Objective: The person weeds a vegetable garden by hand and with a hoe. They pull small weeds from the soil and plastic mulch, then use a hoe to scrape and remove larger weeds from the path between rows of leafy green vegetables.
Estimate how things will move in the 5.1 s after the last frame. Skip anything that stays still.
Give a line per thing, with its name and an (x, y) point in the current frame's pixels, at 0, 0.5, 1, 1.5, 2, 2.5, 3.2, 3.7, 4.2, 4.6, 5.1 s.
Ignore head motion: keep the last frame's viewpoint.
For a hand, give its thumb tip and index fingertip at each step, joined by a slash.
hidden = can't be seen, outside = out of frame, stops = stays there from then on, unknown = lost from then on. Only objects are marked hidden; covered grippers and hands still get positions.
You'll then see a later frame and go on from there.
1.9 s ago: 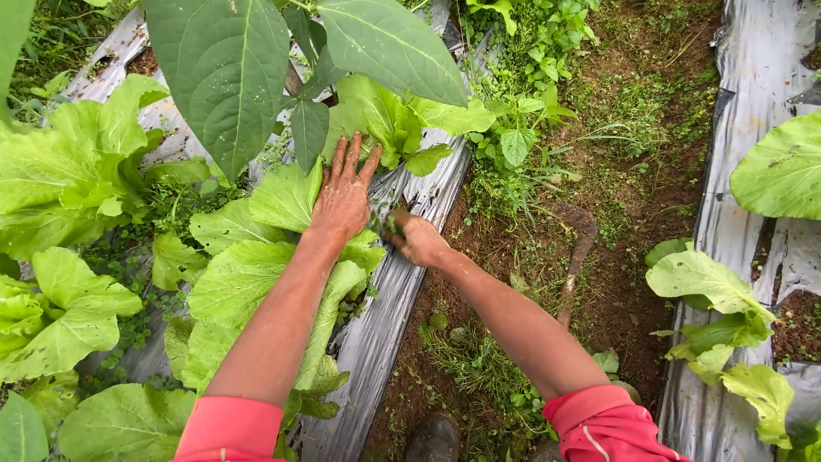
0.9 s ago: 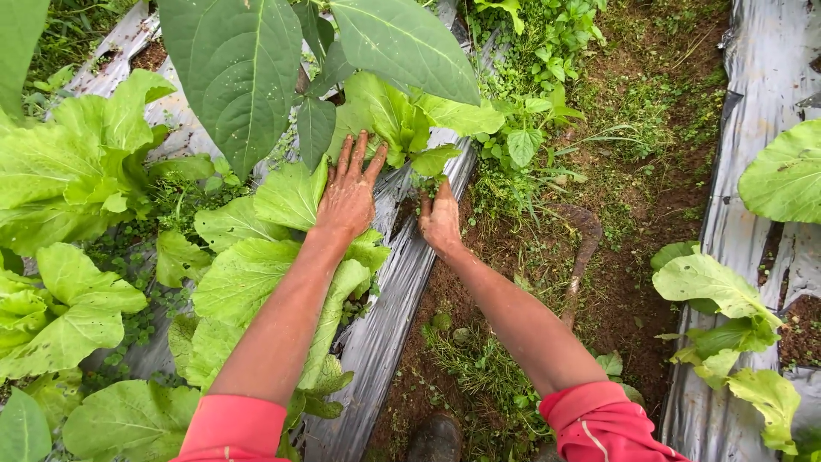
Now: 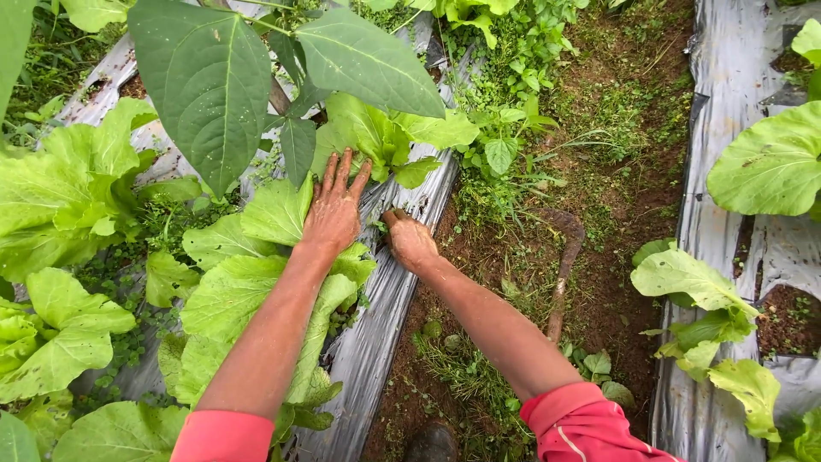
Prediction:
curved hoe with wooden handle: (562, 278) (562, 278) (562, 278) (562, 278) (562, 278) (562, 278) (578, 257) (572, 260) (564, 232) (609, 207) (580, 244)
small weed tuft: (381, 226) (375, 231) (376, 228) (456, 213) hidden hidden hidden hidden hidden hidden hidden
left hand: (351, 211)/(368, 166) (353, 211)/(370, 167) (354, 211)/(370, 167) (380, 214)/(397, 174) (467, 237)/(471, 220) (456, 262)/(462, 256) (475, 245)/(487, 223) (452, 244)/(469, 227) (490, 248)/(501, 244) (474, 212)/(475, 209) (458, 221)/(465, 211)
right hand: (393, 239)/(388, 225) (382, 248)/(382, 231) (389, 253)/(382, 226) (448, 230)/(448, 219) (547, 253)/(549, 240) (562, 308)/(568, 311) (552, 290)/(555, 300) (563, 302)/(568, 298) (550, 263)/(553, 260) (577, 249)/(583, 249) (570, 288)/(579, 283)

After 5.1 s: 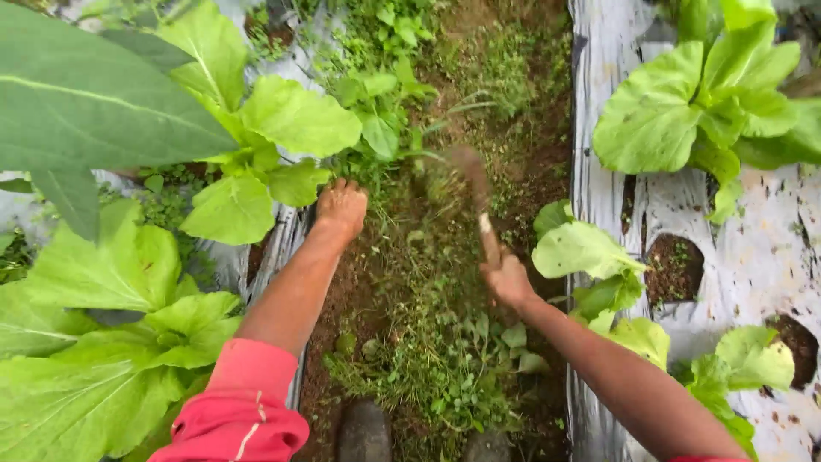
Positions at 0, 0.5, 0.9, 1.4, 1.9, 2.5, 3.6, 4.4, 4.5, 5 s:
curved hoe with wooden handle: (484, 221) (461, 265) (464, 322) (473, 285) (448, 303) (484, 329) (502, 299) (486, 249) stops
pile of cut weeds: (436, 359) (436, 359) (436, 359) (436, 359) (436, 359) (436, 359) (436, 359) (436, 359) (436, 359) (434, 380)
left hand: (352, 214)/(358, 200) (349, 219)/(359, 207) (343, 226)/(361, 202) (346, 229)/(354, 218) (346, 230)/(357, 219) (338, 234)/(362, 212) (346, 242)/(364, 226) (454, 300)/(414, 261) (451, 298)/(407, 262) (418, 323)/(388, 302)
right hand: (480, 269)/(489, 259) (477, 318)/(480, 301) (487, 353)/(473, 336) (484, 330)/(482, 324) (468, 348)/(460, 328) (502, 380)/(500, 350) (496, 355)/(498, 338) (465, 300)/(478, 264) (440, 312)/(452, 274) (422, 336)/(444, 305)

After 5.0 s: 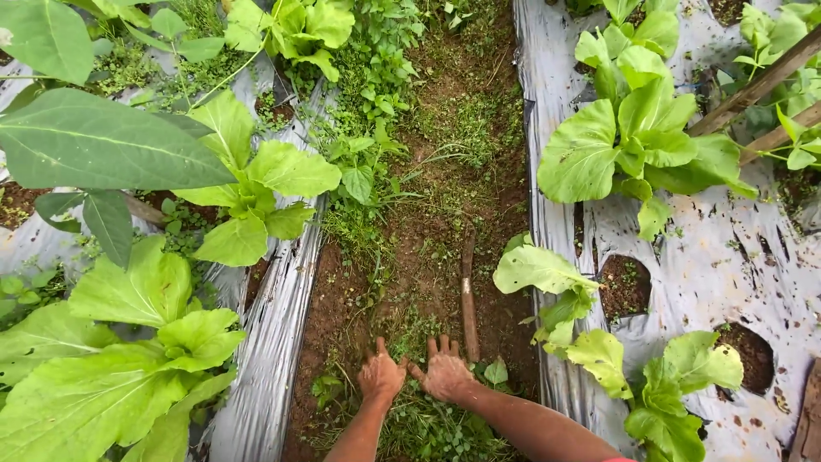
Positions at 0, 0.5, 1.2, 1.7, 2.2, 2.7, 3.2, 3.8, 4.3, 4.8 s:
pile of cut weeds: (423, 413) (421, 416) (425, 400) (425, 399) (429, 397) (430, 400) (430, 404) (430, 406) (430, 406) (425, 360)
left hand: (408, 358)/(380, 339) (405, 364)/(391, 357) (405, 335)/(389, 321) (404, 333)/(388, 318) (406, 341)/(387, 321) (404, 345)/(386, 326) (403, 346)/(386, 329) (404, 347)/(387, 330) (402, 348)/(386, 331) (415, 304)/(399, 291)
right hand: (407, 365)/(431, 338) (418, 370)/(421, 375) (411, 337)/(423, 334) (412, 332)/(424, 321) (440, 346)/(432, 315) (431, 348)/(432, 327) (437, 353)/(439, 332) (437, 353)/(438, 348) (433, 350)/(432, 334) (433, 303)/(441, 290)

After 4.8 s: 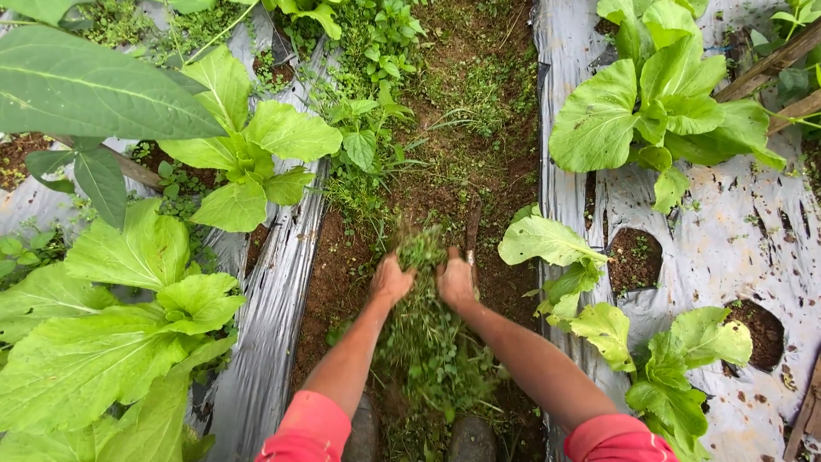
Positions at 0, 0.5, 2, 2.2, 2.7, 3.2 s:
curved hoe with wooden handle: (471, 257) (471, 257) (425, 231) (429, 239) (434, 247) (444, 250)
left hand: (418, 276)/(402, 263) (327, 253)/(326, 251) (343, 198)/(348, 199) (343, 198)/(349, 199) (353, 190)/(350, 189) (344, 219)/(346, 227)
right hand: (436, 275)/(444, 263) (461, 279)/(477, 266) (419, 227)/(418, 229) (422, 236)/(421, 239) (424, 243)/(425, 243) (435, 249)/(435, 250)

